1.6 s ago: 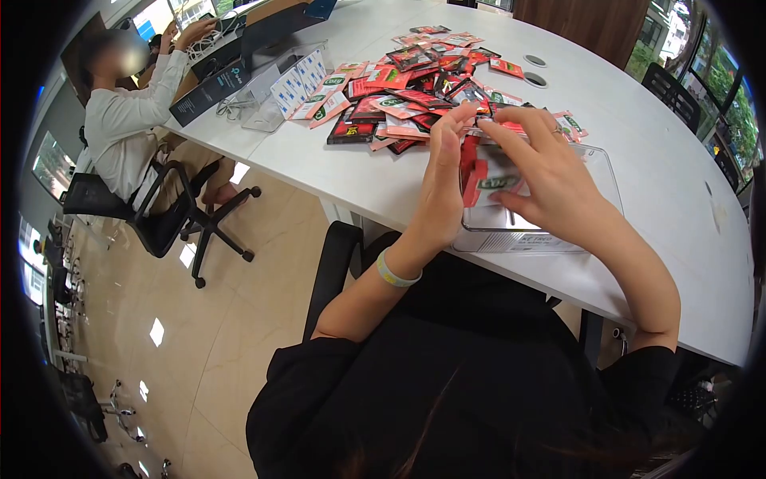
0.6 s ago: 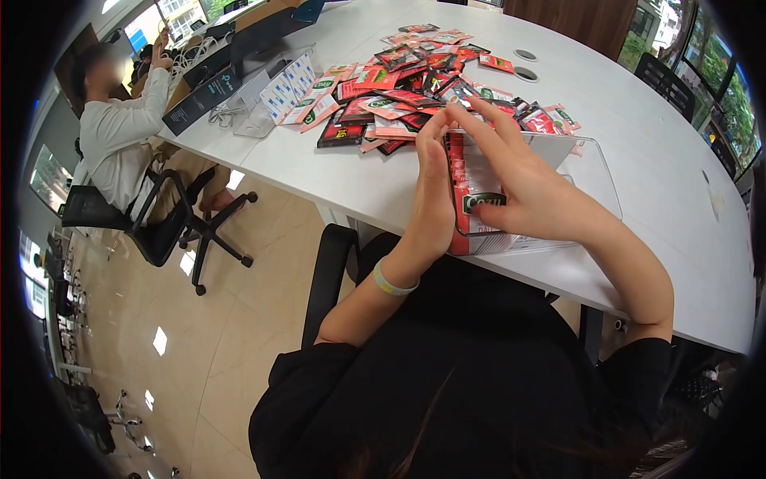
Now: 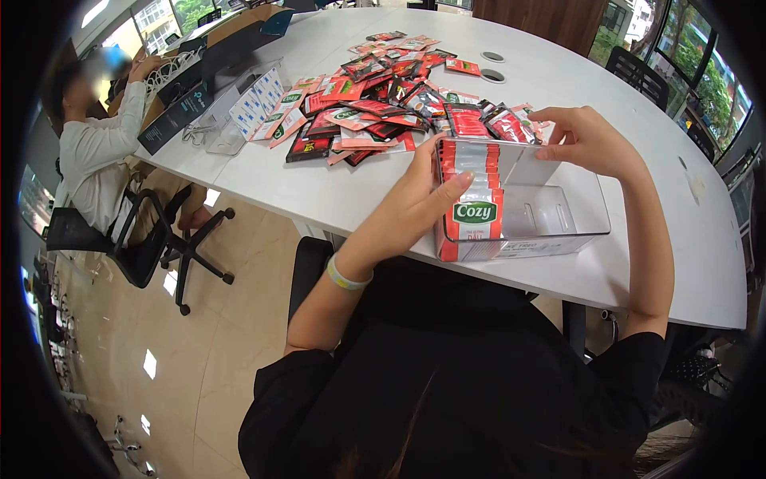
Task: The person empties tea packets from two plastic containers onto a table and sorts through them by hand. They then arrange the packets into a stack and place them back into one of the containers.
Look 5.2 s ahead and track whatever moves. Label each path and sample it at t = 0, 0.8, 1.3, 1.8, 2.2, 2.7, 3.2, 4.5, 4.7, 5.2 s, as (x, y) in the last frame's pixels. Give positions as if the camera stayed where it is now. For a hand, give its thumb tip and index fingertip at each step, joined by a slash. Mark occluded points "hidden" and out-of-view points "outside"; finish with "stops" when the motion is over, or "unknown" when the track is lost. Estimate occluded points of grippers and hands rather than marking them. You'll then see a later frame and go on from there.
clear plastic container: (522, 201) (473, 179) stops
bunch of red Cozy tea packets: (463, 67) (463, 67) (457, 44) (395, 63) (373, 60) (364, 59) (374, 56) (366, 63) (365, 64) (375, 62)
red Cozy tea packet: hidden hidden hidden hidden (422, 64) (419, 42) (391, 62) hidden hidden hidden
red Cozy tea packet: hidden hidden hidden hidden hidden hidden hidden (422, 59) (426, 38) (391, 65)
left hand: (465, 174)/(451, 138) (391, 250)/(406, 195) (416, 81)/(422, 68) (396, 63)/(399, 63) (377, 62)/(384, 69) (366, 60)/(383, 61) (406, 70)/(399, 58) (377, 54)/(389, 56) (369, 50)/(385, 57) (402, 85)/(385, 47)
right hand: (541, 154)/(536, 123) (480, 76)/(480, 77) (470, 65)/(468, 54) (433, 75)/(420, 71) (418, 75)/(428, 81) (441, 50)/(440, 53) (416, 67)/(415, 72) (429, 57)/(431, 53) (439, 44)/(435, 38) (412, 91)/(409, 89)

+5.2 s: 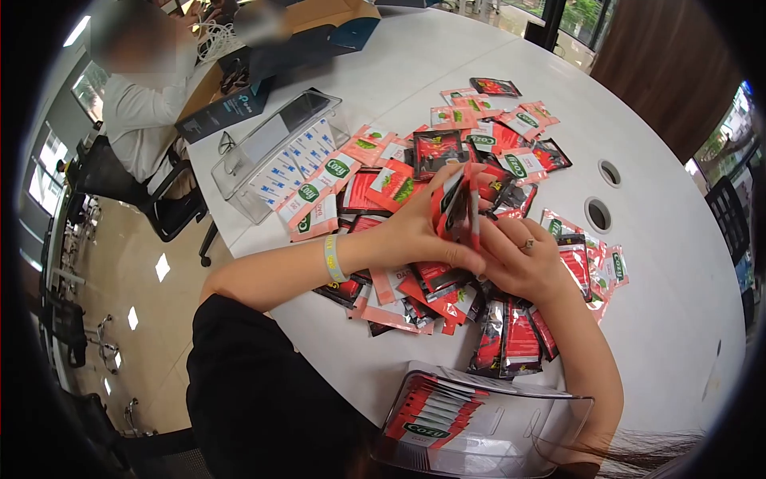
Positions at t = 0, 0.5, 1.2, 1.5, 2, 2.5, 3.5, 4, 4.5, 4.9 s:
bunch of red Cozy tea packets: (452, 206) (441, 185) (444, 187) (441, 188) (444, 189) (436, 185) (418, 161) (425, 173) (416, 166) (421, 166)
left hand: (472, 265)/(480, 168) (457, 179)/(482, 181) (449, 192)/(471, 187) (451, 198)/(476, 177) (451, 189)/(474, 180) (440, 158)/(469, 181) (462, 193)/(433, 128) (457, 203)/(444, 153) (447, 180)/(445, 143) (450, 178)/(456, 142)
right hand: (487, 250)/(484, 250) (496, 228)/(479, 216) (486, 186)/(490, 167) (484, 188)/(498, 167) (493, 198)/(508, 174) (495, 210)/(501, 190) (487, 197)/(491, 155) (489, 187)/(494, 154) (520, 185)/(540, 157) (530, 184)/(535, 168)

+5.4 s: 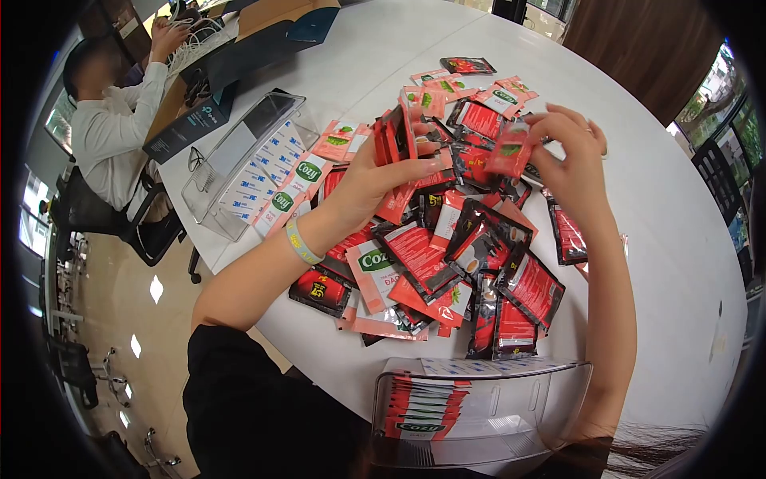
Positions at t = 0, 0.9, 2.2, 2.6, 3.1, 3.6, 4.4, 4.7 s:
bunch of red Cozy tea packets: (395, 146) (407, 178) (347, 163) (363, 154) (372, 167) (402, 185) (443, 235) (414, 204)
red Cozy tea packet: (510, 153) (422, 174) hidden hidden hidden hidden hidden hidden
red Cozy tea packet: hidden hidden (405, 196) (432, 163) (425, 173) hidden hidden hidden
red Cozy tea packet: hidden hidden hidden hidden hidden (604, 216) (599, 214) (593, 152)
left hand: (426, 167)/(421, 118) (441, 211)/(439, 149) (365, 156)/(372, 178) (382, 157)/(396, 117) (387, 172)/(418, 166) (420, 192)/(439, 165) (454, 290)/(470, 172) (441, 225)/(431, 138)
right hand: (543, 147)/(537, 142) (421, 240)/(440, 171) (402, 266)/(409, 233) (429, 236)/(445, 179) (426, 247)/(452, 156) (410, 243)/(437, 159) (596, 207)/(598, 204) (603, 166)/(610, 170)

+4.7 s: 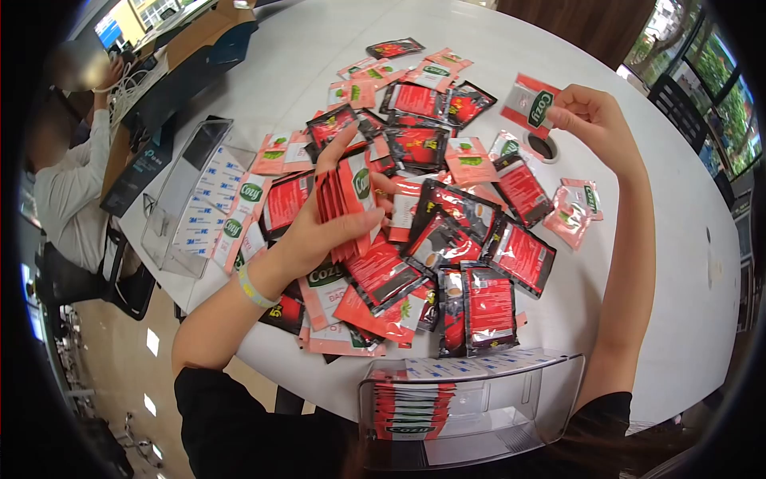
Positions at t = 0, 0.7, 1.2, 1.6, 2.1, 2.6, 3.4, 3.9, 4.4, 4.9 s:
bunch of red Cozy tea packets: (347, 204) (365, 241) (272, 152) (286, 161) (345, 245) (366, 238) (396, 244) (396, 216) (398, 335) (538, 370)
red Cozy tea packet: (533, 105) (376, 229) hidden hidden hidden hidden hidden hidden hidden hidden
red Cozy tea packet: (381, 314) (381, 314) (381, 314) (378, 295) (382, 244) hidden hidden hidden hidden hidden
left hand: (377, 220)/(353, 131) (394, 259)/(410, 185) (256, 124)/(286, 99) (272, 130)/(300, 100) (366, 224)/(400, 232) (394, 273)/(406, 226) (420, 264)/(385, 165) (398, 269)/(388, 166) (371, 379)/(380, 154) (133, 440)/(334, 192)
right hand: (550, 118)/(559, 121) (415, 226)/(410, 214) (392, 270)/(378, 233) (408, 309)/(374, 292) (417, 226)/(390, 223) (378, 294)/(387, 172) (381, 274)/(398, 162) (423, 273)/(377, 173) (398, 377)/(365, 291) (518, 395)/(559, 344)

